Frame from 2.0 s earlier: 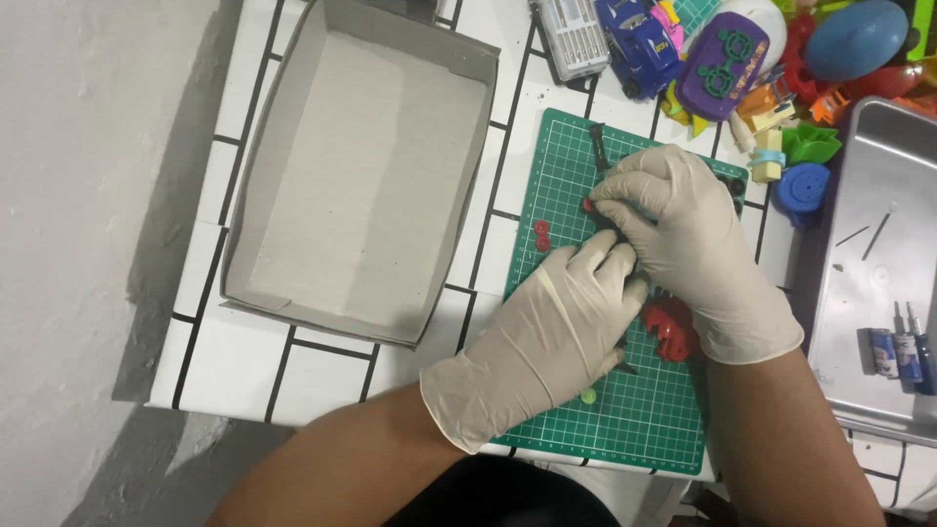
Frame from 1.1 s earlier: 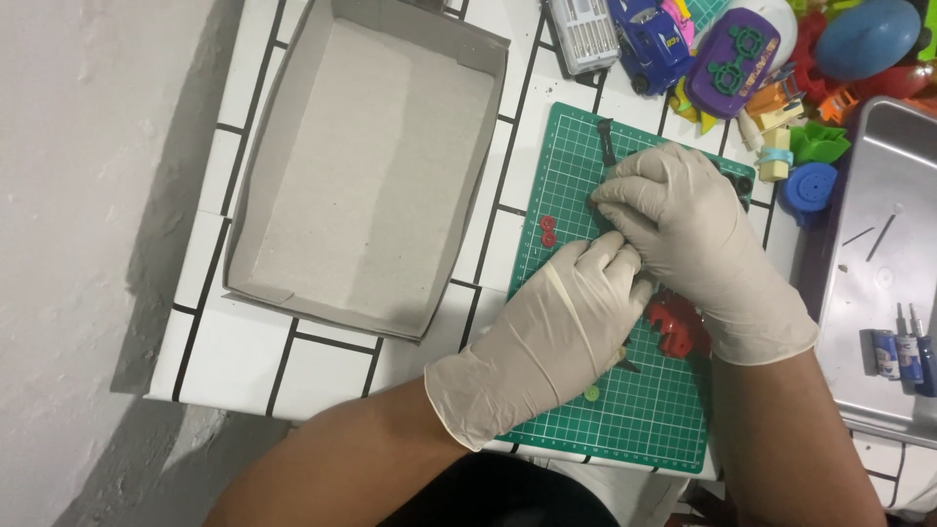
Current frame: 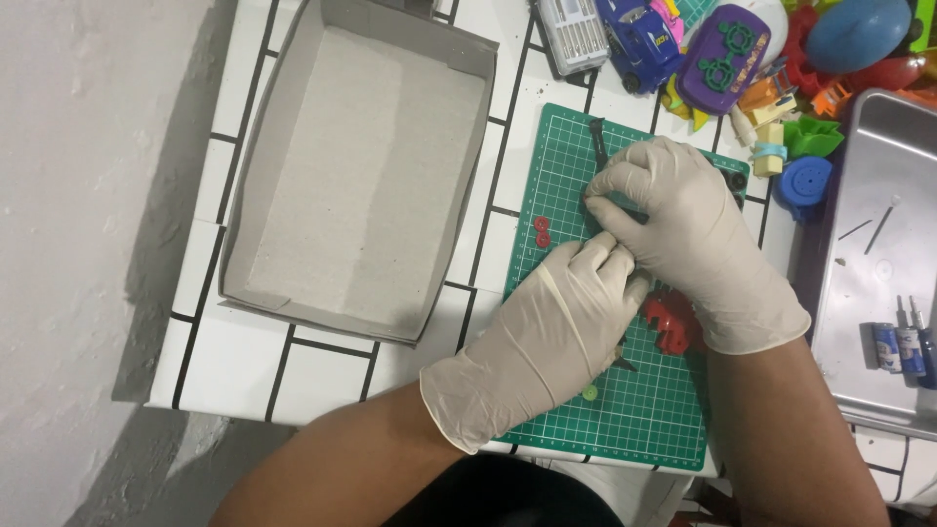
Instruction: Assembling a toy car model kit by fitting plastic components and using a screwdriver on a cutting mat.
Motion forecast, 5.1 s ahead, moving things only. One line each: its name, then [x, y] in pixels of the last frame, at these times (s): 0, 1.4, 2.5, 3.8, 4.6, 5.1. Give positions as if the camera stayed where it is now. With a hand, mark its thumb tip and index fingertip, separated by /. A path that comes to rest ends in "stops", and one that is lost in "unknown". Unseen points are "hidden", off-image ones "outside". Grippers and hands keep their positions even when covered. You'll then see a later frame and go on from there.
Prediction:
black toy car chassis: [621, 357] [619, 356] [606, 295] [606, 295] [621, 294] [614, 283]
small red guide roller: [542, 224] [542, 224] hidden [650, 263] [693, 348] [642, 362]
left hand: [615, 328]/[627, 283] [611, 353]/[626, 281] [604, 238]/[605, 223] [676, 275]/[681, 235] [632, 362]/[662, 280] [621, 336]/[646, 263]
right hand: [593, 196]/[598, 196] [597, 197]/[592, 199] [690, 183]/[706, 165] [654, 276]/[671, 258] [695, 345]/[710, 334] [641, 366]/[638, 358]

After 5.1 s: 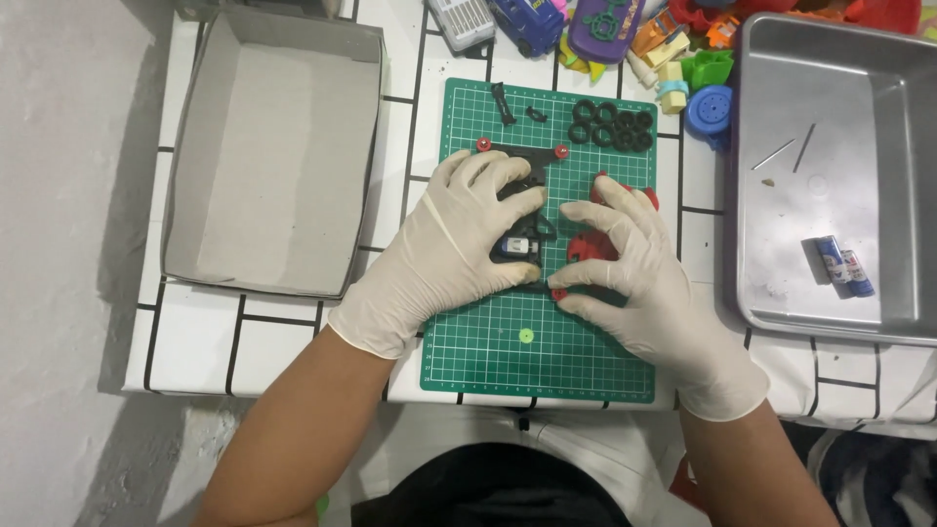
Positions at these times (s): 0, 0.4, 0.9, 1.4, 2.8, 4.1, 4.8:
left hand: [538, 275]/[541, 199] [538, 275]/[540, 200] [538, 277]/[541, 201] [558, 237]/[550, 162] [447, 165]/[477, 147] [579, 221]/[565, 216] [544, 268]/[550, 214]
right hand: [558, 299]/[550, 290] [554, 302]/[549, 286] [556, 314]/[559, 280] [593, 264]/[598, 258] [507, 205]/[508, 200] [571, 223]/[571, 214] [557, 285]/[554, 282]

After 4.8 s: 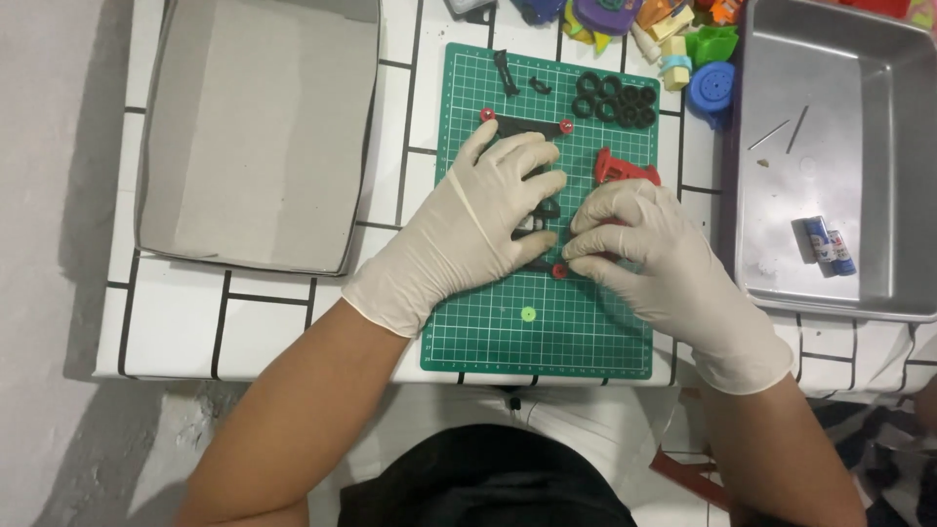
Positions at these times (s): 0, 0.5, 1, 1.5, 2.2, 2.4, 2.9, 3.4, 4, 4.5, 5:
black toy car chassis: [536, 208] [538, 209] [540, 210] [540, 210] [539, 211] [539, 211] [539, 210] [538, 211] [530, 181] stops
left hand: [550, 245]/[558, 190] [553, 246]/[550, 195] [554, 247]/[546, 196] [549, 247]/[548, 195] [549, 247]/[547, 197] [549, 246]/[548, 197] [553, 245]/[545, 201] [554, 246]/[548, 203] [466, 104]/[481, 107] [481, 163]/[473, 153] [487, 167]/[482, 167]
right hand: [567, 262]/[565, 260] [557, 262]/[567, 264] [555, 268]/[563, 260] [556, 264]/[567, 265] [557, 251]/[576, 262] [555, 256]/[566, 260] [569, 274]/[570, 258] [561, 261]/[571, 263] [650, 159]/[646, 146] [629, 185]/[618, 176] [620, 189]/[617, 176]

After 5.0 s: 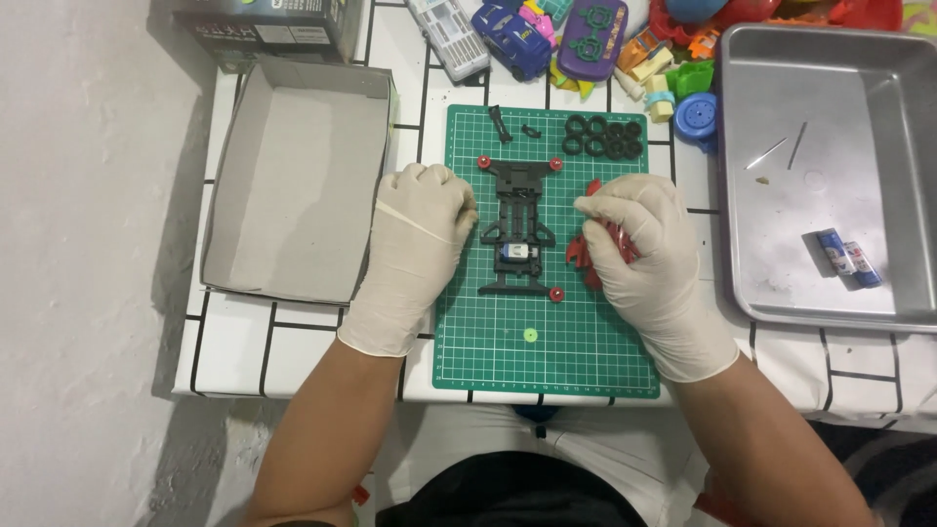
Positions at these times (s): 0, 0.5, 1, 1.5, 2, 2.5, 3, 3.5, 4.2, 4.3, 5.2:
small red guide roller: hidden [534, 259] [518, 291] [479, 295] [476, 293] stops
left hand: [476, 204]/[473, 204] [544, 263]/[537, 243] [530, 300]/[519, 268] [479, 308]/[465, 289] [478, 300]/[463, 291] [476, 303]/[462, 294] [474, 302]/[461, 295] [470, 300]/[466, 300] [465, 299]/[464, 302] [469, 299]/[468, 301] [465, 290]/[459, 295]
right hand: [589, 214]/[581, 203] [534, 270]/[546, 249] [512, 292]/[514, 275] [479, 302]/[474, 289] [475, 298]/[472, 288] [477, 301]/[477, 289] [486, 298]/[490, 279] [451, 229]/[447, 220] [445, 224]/[454, 225] [460, 244]/[463, 243] [482, 289]/[477, 288]

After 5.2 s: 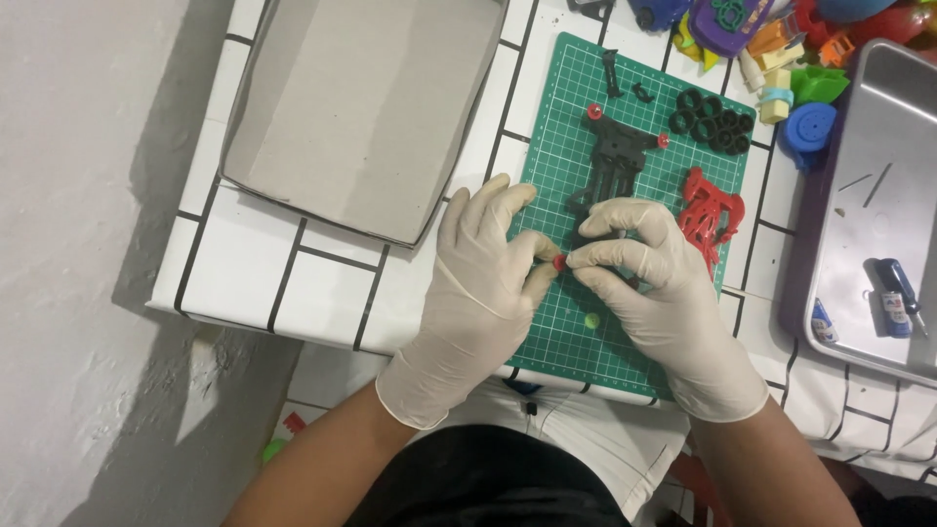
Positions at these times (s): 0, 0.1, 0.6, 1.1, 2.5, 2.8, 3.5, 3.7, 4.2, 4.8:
left hand: [553, 260]/[542, 264] [553, 259]/[543, 263] [553, 258]/[540, 263] [555, 260]/[541, 264] [554, 261]/[545, 261] [553, 264]/[545, 264] [560, 273]/[548, 267] [560, 271]/[553, 268] [543, 258]/[560, 249] [566, 260]/[582, 221]
right hand: [575, 264]/[575, 263] [572, 265]/[572, 264] [573, 264]/[571, 261] [568, 263]/[570, 259] [565, 262]/[573, 255] [564, 261]/[575, 257] [683, 231]/[690, 209] [780, 226]/[799, 236] [887, 237]/[846, 256] [788, 254]/[740, 306]

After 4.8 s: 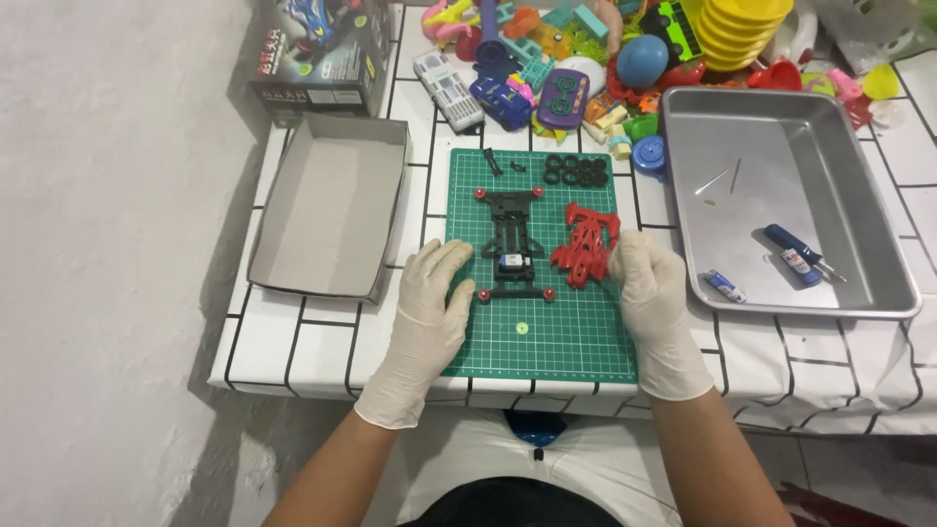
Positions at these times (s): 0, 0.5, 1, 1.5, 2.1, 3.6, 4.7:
black rubber tire: [553, 162] [553, 162] [553, 162] [554, 162] [559, 136] [574, 148] [563, 152]
black wheel hub: [600, 180] [600, 180] [600, 180] [598, 179] [592, 138] [580, 139] [571, 144]
left hand: [469, 277]/[471, 248] [532, 183]/[526, 173] [539, 177]/[537, 168] [560, 178]/[548, 175] [563, 131]/[560, 123] [574, 150]/[577, 119] [567, 150]/[567, 122]
right hand: [626, 232]/[612, 279] [716, 178]/[711, 173] [618, 179]/[611, 167] [601, 192]/[597, 180] [592, 149]/[599, 119] [574, 156]/[587, 126] [568, 163]/[579, 139]

